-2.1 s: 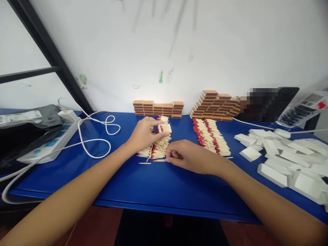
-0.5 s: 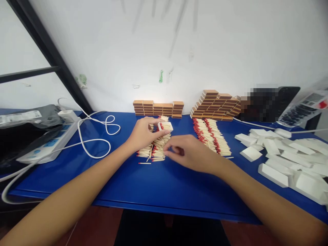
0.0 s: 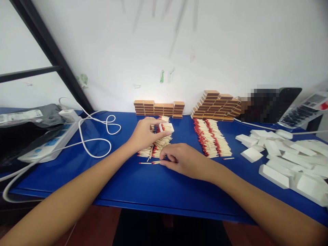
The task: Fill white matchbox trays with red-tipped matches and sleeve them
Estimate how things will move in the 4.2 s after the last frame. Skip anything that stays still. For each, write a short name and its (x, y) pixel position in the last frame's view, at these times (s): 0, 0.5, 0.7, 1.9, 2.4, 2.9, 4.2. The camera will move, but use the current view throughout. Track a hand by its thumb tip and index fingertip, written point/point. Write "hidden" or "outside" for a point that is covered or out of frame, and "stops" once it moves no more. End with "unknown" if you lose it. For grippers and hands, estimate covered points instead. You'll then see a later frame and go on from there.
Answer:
white matchbox tray with matches: (167, 128) (166, 129) (169, 132) (167, 128) (171, 133) (171, 135) (167, 129)
red-tipped match: (158, 162) (161, 160) (171, 131) hidden hidden hidden hidden
red-tipped match: hidden (157, 162) (157, 162) (157, 162) (172, 129) (171, 132) hidden
left hand: (171, 133)/(168, 123) (170, 134)/(168, 125) (174, 139)/(171, 128) (171, 134)/(168, 124) (176, 140)/(173, 129) (178, 144)/(177, 134) (171, 134)/(167, 125)
right hand: (163, 162)/(164, 164) (168, 157)/(170, 160) (177, 132)/(178, 135) (163, 162)/(164, 164) (179, 132)/(179, 134) (176, 135)/(176, 136) (170, 154)/(171, 158)

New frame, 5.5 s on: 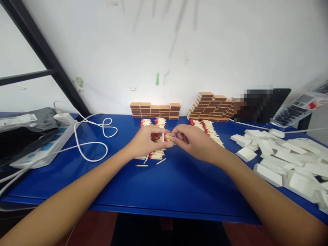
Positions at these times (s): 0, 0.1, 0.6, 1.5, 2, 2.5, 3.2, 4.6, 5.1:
white matchbox tray with matches: (168, 137) (169, 137) (169, 138) (170, 141) (169, 138) (163, 130) (164, 130) (167, 135) (168, 138)
red-tipped match: (161, 162) (161, 162) (161, 162) (161, 162) (161, 162) (160, 162) (154, 164) (170, 132) (168, 134)
left hand: (174, 146)/(172, 136) (174, 146)/(172, 135) (175, 148)/(173, 137) (174, 151)/(174, 141) (173, 145)/(172, 136) (168, 134)/(165, 130) (168, 135)/(165, 129) (171, 142)/(169, 131) (174, 146)/(173, 136)
right hand: (172, 138)/(174, 140) (173, 136)/(174, 138) (171, 138)/(173, 138) (173, 139)/(173, 141) (172, 136)/(171, 137) (170, 160)/(171, 163) (162, 162)/(161, 163) (176, 133)/(177, 134) (173, 135)/(175, 137)

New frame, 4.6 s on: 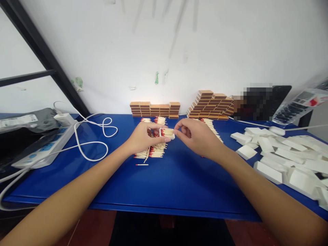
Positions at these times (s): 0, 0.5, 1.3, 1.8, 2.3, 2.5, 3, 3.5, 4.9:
white matchbox tray with matches: (167, 133) (168, 136) (163, 127) (163, 128) (163, 128) (163, 127) (164, 129) (169, 137) (164, 130)
red-tipped match: hidden hidden (156, 161) (155, 159) (155, 160) (155, 159) (165, 134) (169, 132) hidden
left hand: (171, 140)/(169, 129) (173, 144)/(173, 135) (167, 131)/(164, 129) (167, 132)/(165, 128) (167, 132)/(165, 128) (167, 132)/(165, 128) (168, 135)/(166, 128) (174, 145)/(173, 134) (169, 134)/(165, 127)
right hand: (176, 131)/(177, 133) (173, 134)/(175, 136) (160, 161)/(161, 164) (159, 158)/(159, 161) (161, 158)/(161, 161) (161, 158)/(162, 162) (171, 136)/(172, 138) (173, 132)/(174, 134) (164, 158)/(165, 160)

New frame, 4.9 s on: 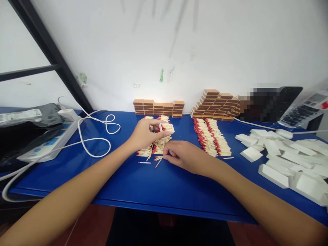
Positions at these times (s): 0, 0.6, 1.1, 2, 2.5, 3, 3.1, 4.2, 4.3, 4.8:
white matchbox tray with matches: (167, 128) (170, 131) (171, 133) (173, 137) (174, 138) (173, 137) (173, 137) (172, 136) stops
red-tipped match: (160, 157) (171, 131) (171, 130) hidden hidden hidden hidden hidden hidden hidden
left hand: (172, 133)/(168, 126) (175, 139)/(172, 129) (176, 141)/(174, 129) (177, 145)/(175, 135) (177, 145)/(174, 136) (177, 145)/(175, 132) stops
right hand: (166, 156)/(168, 159) (177, 133)/(179, 134) (177, 131)/(176, 131) (176, 134)/(175, 135) (178, 133)/(173, 133) (177, 133)/(177, 133) (176, 133)/(177, 134) (175, 133)/(177, 132) (176, 133)/(177, 133) (175, 134)/(173, 134)

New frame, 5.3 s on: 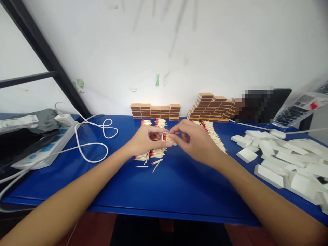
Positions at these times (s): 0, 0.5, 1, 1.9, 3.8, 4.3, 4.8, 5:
white matchbox tray with matches: (169, 138) (165, 132) (161, 126) (163, 126) hidden hidden hidden hidden
orange matchbox sleeve: (175, 106) (175, 106) (176, 104) (177, 123) (181, 121) (184, 119) (169, 113) (160, 102)
left hand: (173, 146)/(172, 134) (169, 137)/(166, 129) (165, 131)/(161, 124) (166, 131)/(163, 121) unknown
right hand: (172, 135)/(171, 137) (183, 108)/(185, 114) (175, 100)/(179, 105) (180, 118)/(182, 127) (182, 119)/(182, 121) (183, 119)/(184, 119) (171, 112)/(174, 112) (161, 103)/(165, 103)

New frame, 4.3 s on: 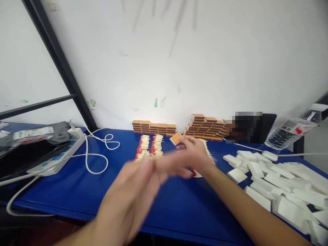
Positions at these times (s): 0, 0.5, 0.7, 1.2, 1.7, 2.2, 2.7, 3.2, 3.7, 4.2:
orange matchbox sleeve: (176, 139) (164, 132) (158, 121) (153, 122) stops
right hand: (177, 138)/(179, 138) (167, 131)/(171, 131) (160, 122)/(164, 122) (156, 124)/(159, 125) (182, 135)/(183, 137) (186, 139)/(188, 142) (203, 132)/(205, 134) (173, 132)/(174, 127) (174, 131)/(174, 126) (221, 151)/(225, 147)

